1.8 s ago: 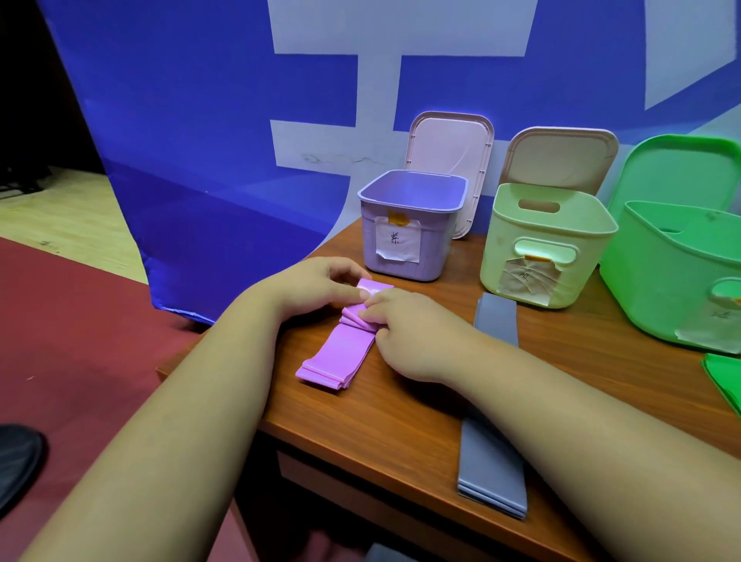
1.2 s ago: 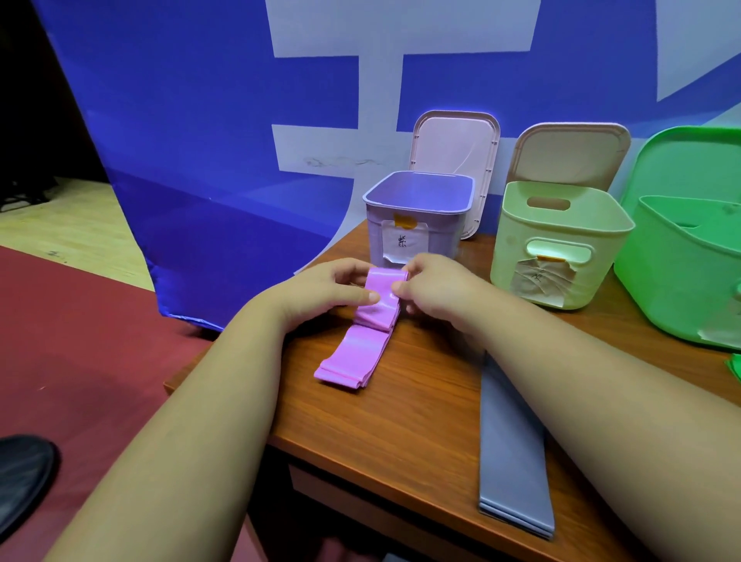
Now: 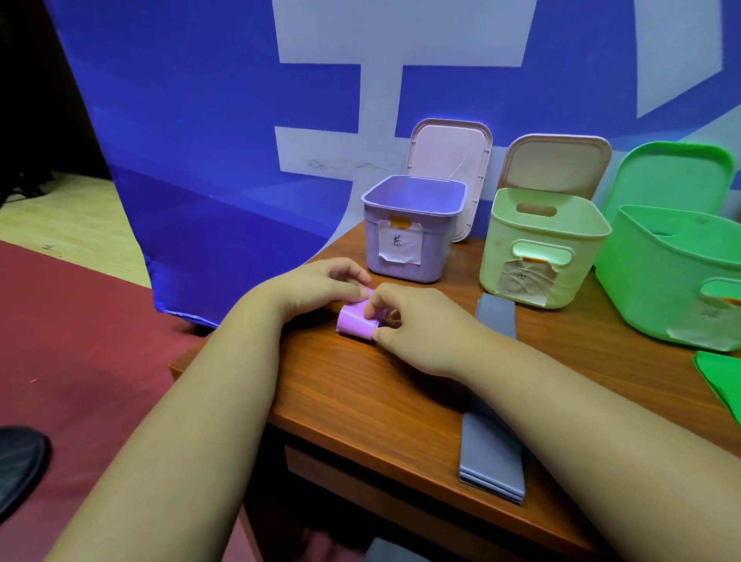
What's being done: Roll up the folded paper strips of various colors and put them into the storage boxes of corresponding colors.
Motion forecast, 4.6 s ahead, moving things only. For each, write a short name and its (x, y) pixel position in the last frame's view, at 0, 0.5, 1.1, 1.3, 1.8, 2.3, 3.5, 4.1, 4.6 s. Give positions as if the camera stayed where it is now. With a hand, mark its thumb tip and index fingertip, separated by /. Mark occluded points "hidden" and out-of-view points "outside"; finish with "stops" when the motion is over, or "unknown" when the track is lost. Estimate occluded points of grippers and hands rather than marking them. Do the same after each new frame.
purple paper strip: (359, 317) (380, 293) stops
gray paper strip: (492, 429) (492, 429) (492, 429) (508, 382) (529, 374) (540, 361) (528, 381) (526, 356) (532, 333)
left hand: (364, 295)/(369, 286) (380, 276)/(386, 266) (483, 281)/(483, 285) (483, 301)/(472, 297) (496, 301)/(496, 282) (508, 313)/(507, 299) (499, 336)/(509, 311) (507, 331)/(491, 319) (492, 313)/(512, 289)
right hand: (377, 329)/(366, 314) (472, 301)/(454, 306) (507, 321)/(511, 310) (503, 323)/(510, 301) (513, 304)/(516, 299) (534, 290)/(529, 277) (559, 341)/(520, 339) (524, 307)/(530, 320) (530, 310)/(527, 280)

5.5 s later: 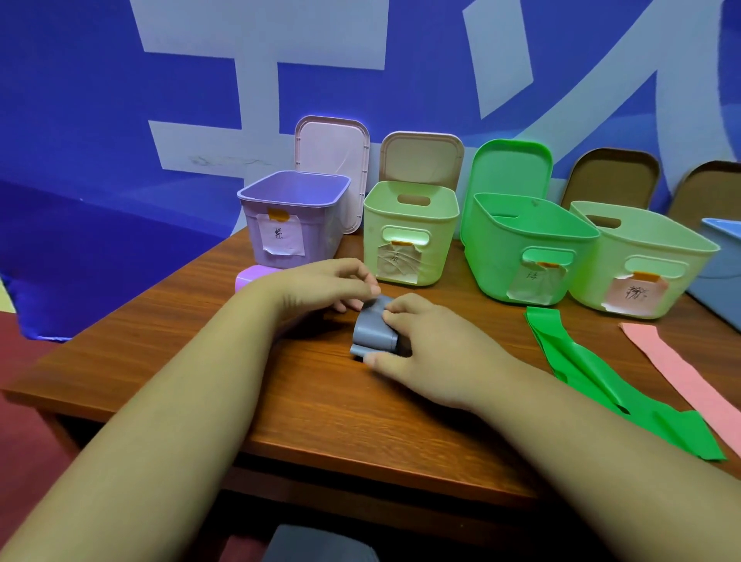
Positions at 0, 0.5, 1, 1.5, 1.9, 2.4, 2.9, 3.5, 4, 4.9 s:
gray paper strip: (375, 328) (386, 302) (389, 299) (393, 290) stops
green paper strip: (602, 382) (602, 382) (602, 382) (602, 382) (602, 382) outside outside outside outside outside
left hand: (374, 294)/(376, 293) (388, 268)/(389, 275) (384, 263)/(384, 274) (375, 249)/(379, 252) (503, 291)/(513, 290) (552, 331)/(574, 334) (544, 341)/(570, 339) (538, 340)/(565, 337) (539, 335)/(565, 339) (553, 338)/(563, 335)
right hand: (368, 353)/(382, 314) (398, 309)/(395, 286) (398, 319)/(398, 274) (427, 298)/(423, 274) (566, 277)/(550, 287) (633, 365)/(627, 373) (671, 411)/(642, 378) (700, 409)/(690, 413) (674, 517)/(669, 515) (693, 521)/(703, 542)

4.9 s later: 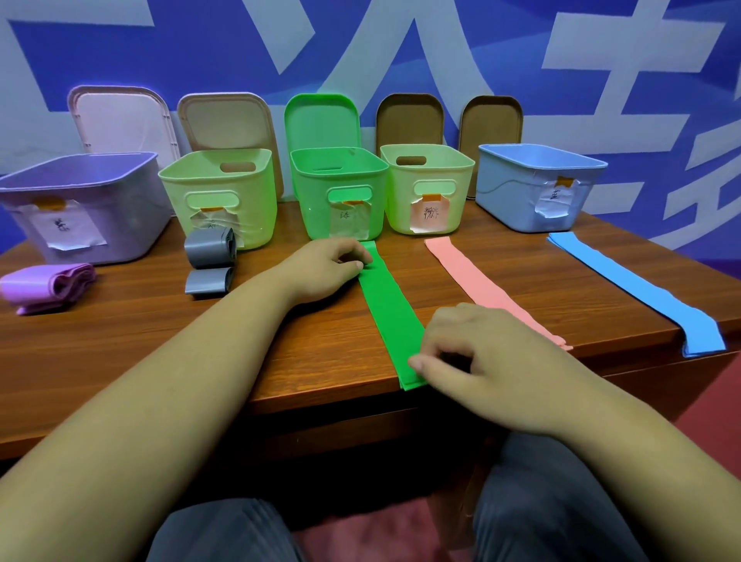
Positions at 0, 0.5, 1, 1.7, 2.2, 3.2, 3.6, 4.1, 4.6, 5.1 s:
green paper strip: (394, 313) (388, 309) (386, 308) (389, 306) (397, 322) (385, 293) (369, 265) (376, 286) (378, 288) (363, 262)
left hand: (360, 263)/(369, 259) (342, 264)/(354, 261) (348, 263)/(363, 265) (380, 277)/(368, 255) (363, 278)/(374, 271) (372, 261)/(364, 250) (371, 269)/(368, 251) (358, 283)/(372, 262) (373, 276)/(373, 260) (357, 249)/(356, 239)
right hand: (413, 358)/(431, 372) (377, 252)/(374, 247) (365, 247)/(364, 237) (387, 261)/(379, 256) (393, 302)/(383, 291) (375, 256)/(376, 255) (370, 231)/(370, 222) (392, 298)/(387, 279) (391, 315)/(383, 301) (376, 313)/(371, 267)

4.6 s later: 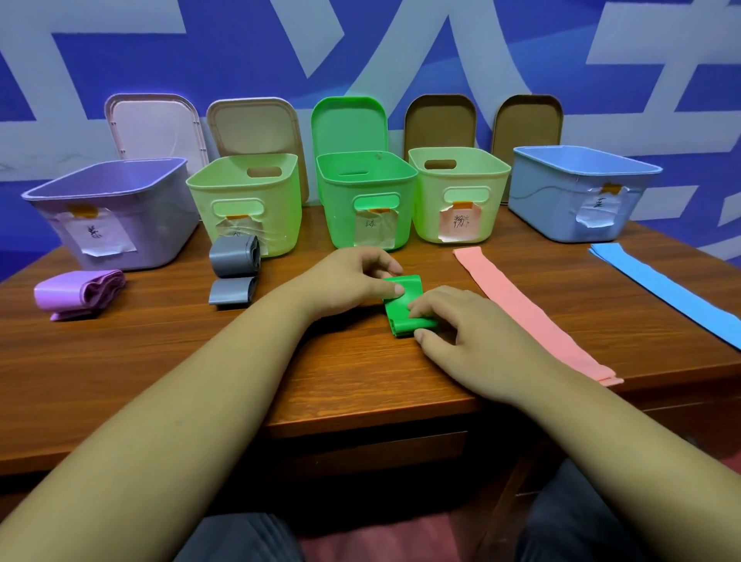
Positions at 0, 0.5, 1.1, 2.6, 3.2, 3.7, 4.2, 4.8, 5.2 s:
green paper strip: (405, 306) (389, 277) (398, 281) (390, 272) stops
pink paper strip: (523, 313) (523, 313) (523, 313) (528, 331) (530, 329) (535, 334) (535, 336) (535, 334) (528, 323)
left hand: (400, 290)/(400, 273) (383, 260)/(382, 250) (401, 243)/(403, 241) (470, 253)/(468, 240) (473, 269)/(476, 253) (478, 274)/(491, 270) (479, 278)/(491, 269) (504, 288)/(485, 276) (521, 285)/(484, 249)
right hand: (418, 335)/(410, 319) (402, 332)/(397, 282) (434, 295)/(429, 278) (495, 250)/(485, 246) (522, 247)/(507, 241) (529, 291)/(516, 284) (537, 302)/(521, 295) (522, 275)/(509, 259) (514, 275)/(511, 268)

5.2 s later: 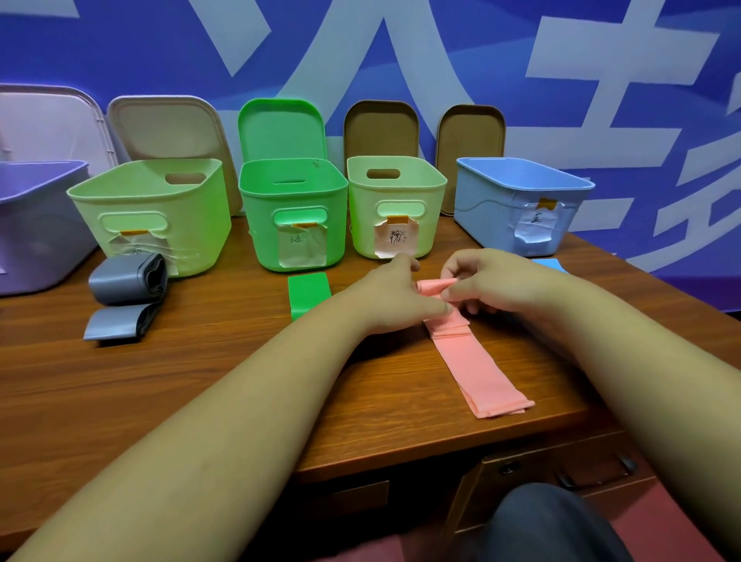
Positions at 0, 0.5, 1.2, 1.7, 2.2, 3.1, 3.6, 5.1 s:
pink paper strip: (463, 348) (440, 306) (450, 329) (441, 322) (421, 294) stops
blue paper strip: (549, 265) (549, 265) (549, 265) (549, 265) (549, 265) (627, 341) (629, 343) (649, 351)
left hand: (451, 310)/(418, 267) (422, 284)/(425, 275) (418, 297)/(432, 303) (425, 300)/(426, 279) (400, 275)/(399, 265) (541, 262)/(514, 267) (558, 273)/(569, 255) (595, 295)/(589, 276)
right hand: (445, 297)/(443, 290) (454, 270)/(437, 252) (480, 343)/(453, 331) (466, 341)/(446, 334) (442, 345)/(431, 296) (584, 271)/(572, 273) (572, 276)/(571, 234) (656, 310)/(622, 315)

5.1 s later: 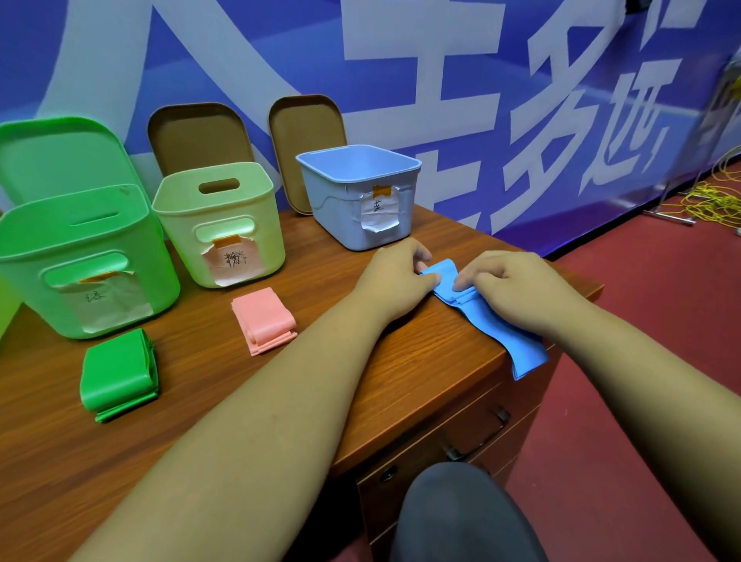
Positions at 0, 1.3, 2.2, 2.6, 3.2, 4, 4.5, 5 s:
blue paper strip: (484, 317) (436, 277) (442, 287) (444, 285) (439, 280) (427, 238) (344, 163) (352, 99)
left hand: (437, 273)/(430, 255) (408, 260)/(405, 245) (413, 253)/(426, 248) (428, 265)/(422, 255) (418, 281)/(415, 247) (418, 244)/(399, 228) (328, 176)/(328, 186) (334, 173)/(330, 171)
right hand: (483, 277)/(457, 289) (434, 245)/(418, 233) (484, 284)/(458, 289) (462, 276)/(448, 264) (457, 284)/(450, 282) (449, 249)/(443, 236) (356, 155)/(355, 171) (366, 108)/(367, 101)

